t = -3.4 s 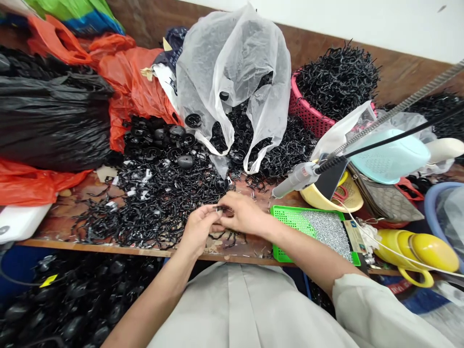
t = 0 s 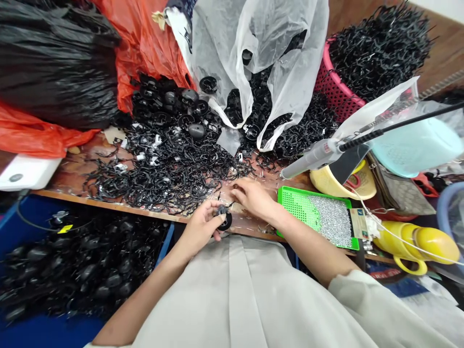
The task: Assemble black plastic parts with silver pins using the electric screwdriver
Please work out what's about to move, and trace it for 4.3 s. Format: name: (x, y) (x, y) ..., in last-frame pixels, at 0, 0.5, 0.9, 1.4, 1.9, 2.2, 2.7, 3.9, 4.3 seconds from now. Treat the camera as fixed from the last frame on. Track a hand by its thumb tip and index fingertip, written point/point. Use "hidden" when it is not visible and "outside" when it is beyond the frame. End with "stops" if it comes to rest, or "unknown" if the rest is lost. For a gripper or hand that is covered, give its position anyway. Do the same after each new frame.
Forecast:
round black plastic part: (223, 219) (229, 208) (225, 209) (224, 213) (208, 217) (215, 214) (220, 204) (235, 215) (228, 221)
left hand: (229, 216)/(225, 207) (234, 211)/(232, 203) (230, 212)/(227, 202) (228, 218)/(228, 209) (210, 217)/(206, 208) (216, 212)/(214, 203) (220, 201)/(218, 194) (237, 211)/(234, 204) (226, 209)/(226, 211)
right hand: (233, 194)/(230, 187) (234, 216)/(231, 203) (230, 220)/(223, 202) (228, 222)/(222, 209) (230, 211)/(225, 209) (232, 207)/(230, 209) (236, 203)/(235, 201) (240, 200)/(247, 207) (234, 206)/(239, 211)

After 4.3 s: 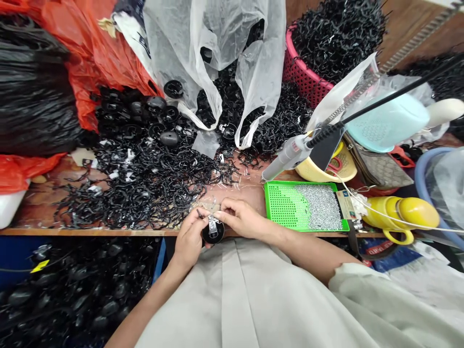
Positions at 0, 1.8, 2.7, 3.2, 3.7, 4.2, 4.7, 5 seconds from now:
round black plastic part: (212, 230) (192, 218) (192, 217) (191, 220) (213, 223) (223, 225) (222, 222) (217, 222)
small dark plastic insert: hidden hidden hidden (218, 166) (236, 208) (225, 220) hidden hidden
left hand: (209, 218)/(210, 219) (185, 206)/(189, 206) (185, 206)/(188, 207) (185, 209)/(188, 211) (206, 209)/(214, 210) (209, 209)/(226, 210) (229, 224)/(224, 211) (224, 227)/(215, 203)
right hand: (216, 213)/(223, 216) (223, 162)/(217, 157) (187, 181)/(180, 165) (220, 170)/(217, 166) (236, 221)/(233, 201) (230, 237)/(217, 213) (228, 235)/(214, 210) (236, 221)/(232, 220)

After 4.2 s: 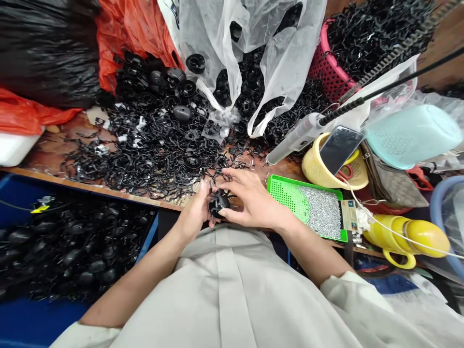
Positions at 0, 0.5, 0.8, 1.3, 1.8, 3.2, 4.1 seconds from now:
round black plastic part: (218, 203) (218, 202) (213, 199) (214, 204) (218, 204) (256, 191) (254, 193)
grey electric screwdriver: (297, 137) (297, 137) (297, 137) (297, 137) (297, 137) (347, 145) (338, 150)
left hand: (207, 184)/(225, 191) (224, 205)/(222, 192) (219, 206)/(214, 181) (220, 207)/(220, 196) (223, 209)/(222, 198) (262, 188)/(252, 183) (262, 189)/(252, 186)
right hand: (223, 216)/(215, 190) (221, 215)/(213, 187) (233, 202)/(229, 200) (220, 201)/(217, 196) (225, 202)/(226, 206) (299, 152)/(303, 149) (296, 154)/(303, 148)

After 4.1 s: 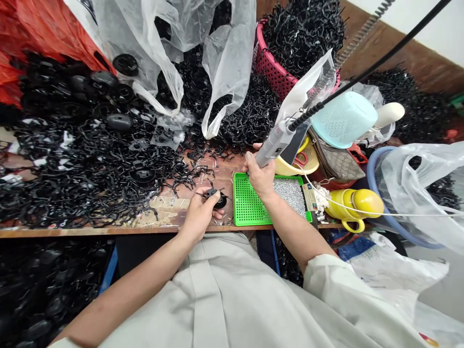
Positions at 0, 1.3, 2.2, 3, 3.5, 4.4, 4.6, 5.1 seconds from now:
round black plastic part: (217, 199) (214, 204) (219, 207) (229, 211) stops
grey electric screwdriver: (273, 145) (262, 159) (280, 159) (281, 147) (301, 153) (279, 162) (309, 160) (284, 149)
left hand: (223, 194)/(215, 192) (226, 214)/(216, 196) (224, 200)/(217, 199) (228, 197)/(224, 202) (229, 197)/(225, 203) (231, 200)/(228, 204) (230, 199)/(227, 204) (229, 197)/(224, 203)
right hand: (248, 154)/(255, 146) (236, 172)/(238, 163) (241, 177)/(245, 159) (254, 156)/(260, 153) (265, 162)/(269, 147) (241, 178)/(245, 164) (264, 167)/(270, 152) (258, 157)/(264, 155)

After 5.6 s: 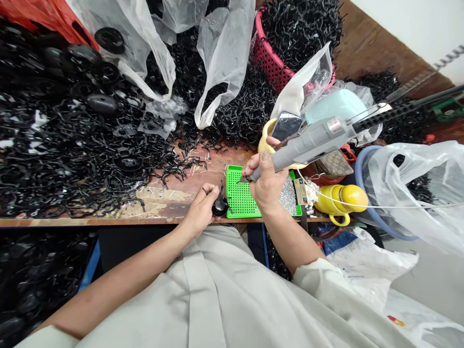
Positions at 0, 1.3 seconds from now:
grey electric screwdriver: (303, 147) (279, 142)
right hand: (262, 154)/(268, 141) (251, 152)/(257, 150)

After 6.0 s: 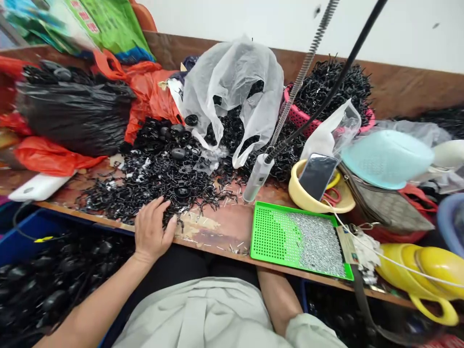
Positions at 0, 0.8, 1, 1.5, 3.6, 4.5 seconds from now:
left hand: (176, 219)/(172, 202) (207, 223)/(206, 224) (206, 226)/(205, 228) (186, 218)/(186, 221) (125, 169)/(120, 165) (144, 154)/(144, 147)

